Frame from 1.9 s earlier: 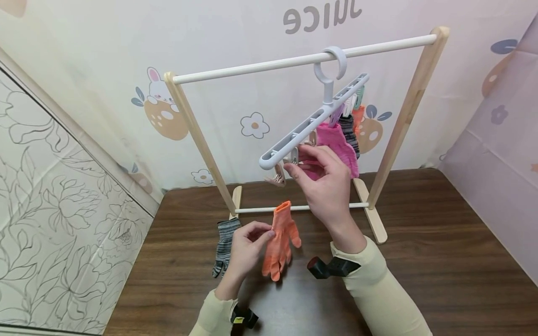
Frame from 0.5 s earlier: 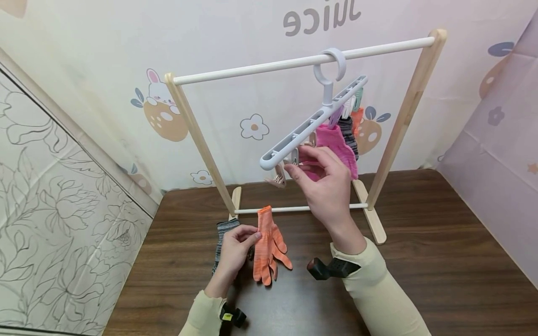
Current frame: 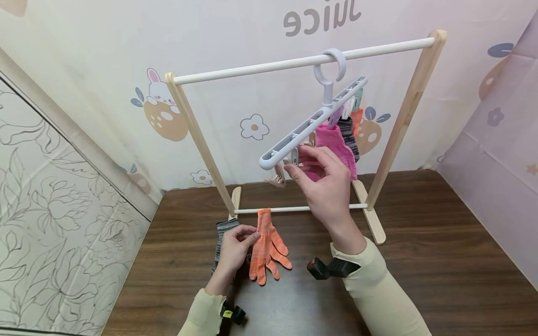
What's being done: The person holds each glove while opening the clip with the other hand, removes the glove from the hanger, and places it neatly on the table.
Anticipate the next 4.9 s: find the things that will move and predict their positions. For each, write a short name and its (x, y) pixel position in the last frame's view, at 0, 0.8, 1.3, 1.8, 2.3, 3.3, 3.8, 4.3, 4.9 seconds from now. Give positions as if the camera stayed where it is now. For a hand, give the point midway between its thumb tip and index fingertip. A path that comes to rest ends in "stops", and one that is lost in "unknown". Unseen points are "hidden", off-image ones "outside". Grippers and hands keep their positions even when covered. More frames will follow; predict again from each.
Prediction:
left hand: (267, 234) (266, 234) (263, 234) (261, 235) (261, 236) (260, 232) (260, 231) (261, 228) (265, 212)
right hand: (299, 157) (300, 158) (300, 158) (302, 157) (303, 158) (304, 158) (305, 157) (310, 158) (319, 165)

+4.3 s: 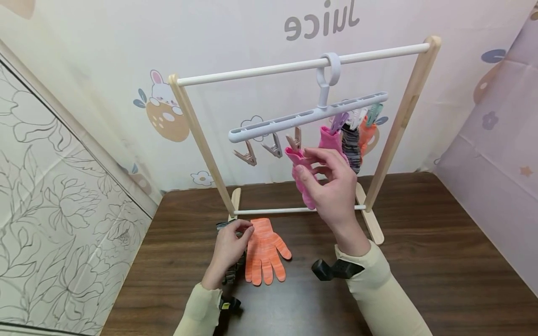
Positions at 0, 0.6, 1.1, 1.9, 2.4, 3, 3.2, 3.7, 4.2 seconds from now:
pink knit glove: (301, 175) (301, 175) (301, 175) (301, 175) (301, 175) (300, 172) (293, 162) (298, 171) (296, 172)
left hand: (261, 228) (265, 212) (275, 195) (299, 179) (309, 169) (308, 166) (304, 164) (300, 167) (299, 170)
right hand: (310, 159) (318, 165) (329, 174) (338, 185) (343, 191) (347, 193) (349, 193) (348, 190) (345, 179)

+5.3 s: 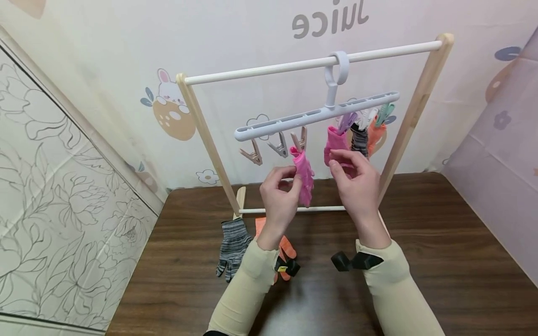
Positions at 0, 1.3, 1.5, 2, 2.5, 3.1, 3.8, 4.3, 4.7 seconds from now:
pink knit glove: (304, 176) (312, 182) (315, 184) (317, 187) (321, 197) (316, 191) (312, 189) stops
left hand: (307, 172) (318, 175) (320, 176) (321, 177) (325, 176) (319, 174) (318, 174) stops
right hand: (340, 155) (318, 140) (316, 138) (314, 136) (313, 136) (313, 136) (317, 136) stops

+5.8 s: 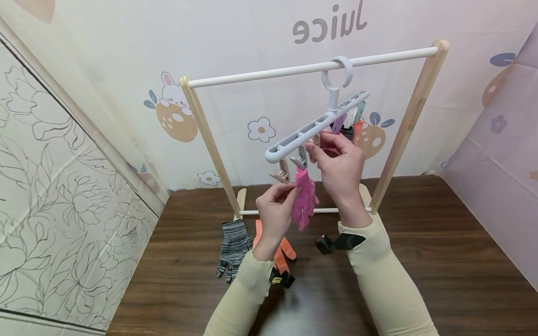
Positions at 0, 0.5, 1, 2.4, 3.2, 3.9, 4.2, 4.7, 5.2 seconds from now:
pink knit glove: (303, 199) (300, 202) (294, 208) (302, 229) (304, 238) (302, 241) (302, 243) stops
left hand: (307, 186) (303, 191) (298, 194) (302, 214) (307, 223) (305, 222) (306, 224) stops

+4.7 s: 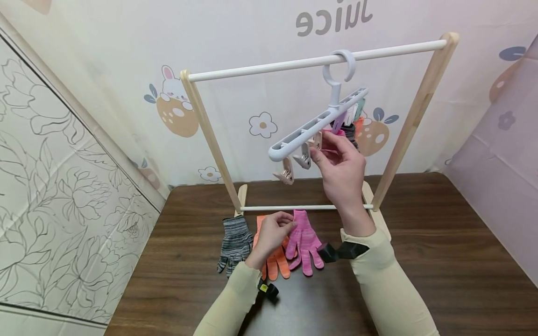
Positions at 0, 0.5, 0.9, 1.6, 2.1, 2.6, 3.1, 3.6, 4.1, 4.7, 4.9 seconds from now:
pink knit glove: (337, 133) (337, 133) (337, 133) (337, 133) (337, 133) (337, 133) (337, 133) (337, 133) (337, 133) (330, 160) (329, 162)
pale blue clip hanger: (332, 112) (326, 112) (326, 112) (327, 111) (326, 112) (322, 110) stops
left hand: (305, 223) (304, 222) (300, 223) (295, 223) (294, 221) (292, 221) (293, 220) (298, 219) (303, 219) stops
right hand: (324, 140) (318, 141) (320, 140) (322, 140) (322, 141) (324, 143) (333, 156) (348, 158) (351, 158) (352, 161) (353, 163)

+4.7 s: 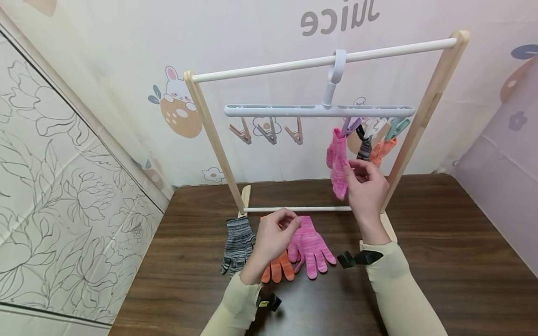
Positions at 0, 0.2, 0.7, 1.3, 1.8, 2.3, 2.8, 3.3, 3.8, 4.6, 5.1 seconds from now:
pink knit glove: (338, 163) (337, 166) (334, 169) (334, 177) (339, 178) (337, 178) (337, 180) (336, 190) (333, 195) (334, 197) (340, 196)
left hand: (309, 221) (310, 220) (310, 219) (310, 216) (319, 193) (331, 169) (343, 156) (354, 141) (361, 136) stops
right hand: (358, 162) (358, 164) (352, 169) (349, 174) (351, 175) (350, 176) (350, 177) (350, 177) (350, 178) (349, 174) (355, 172)

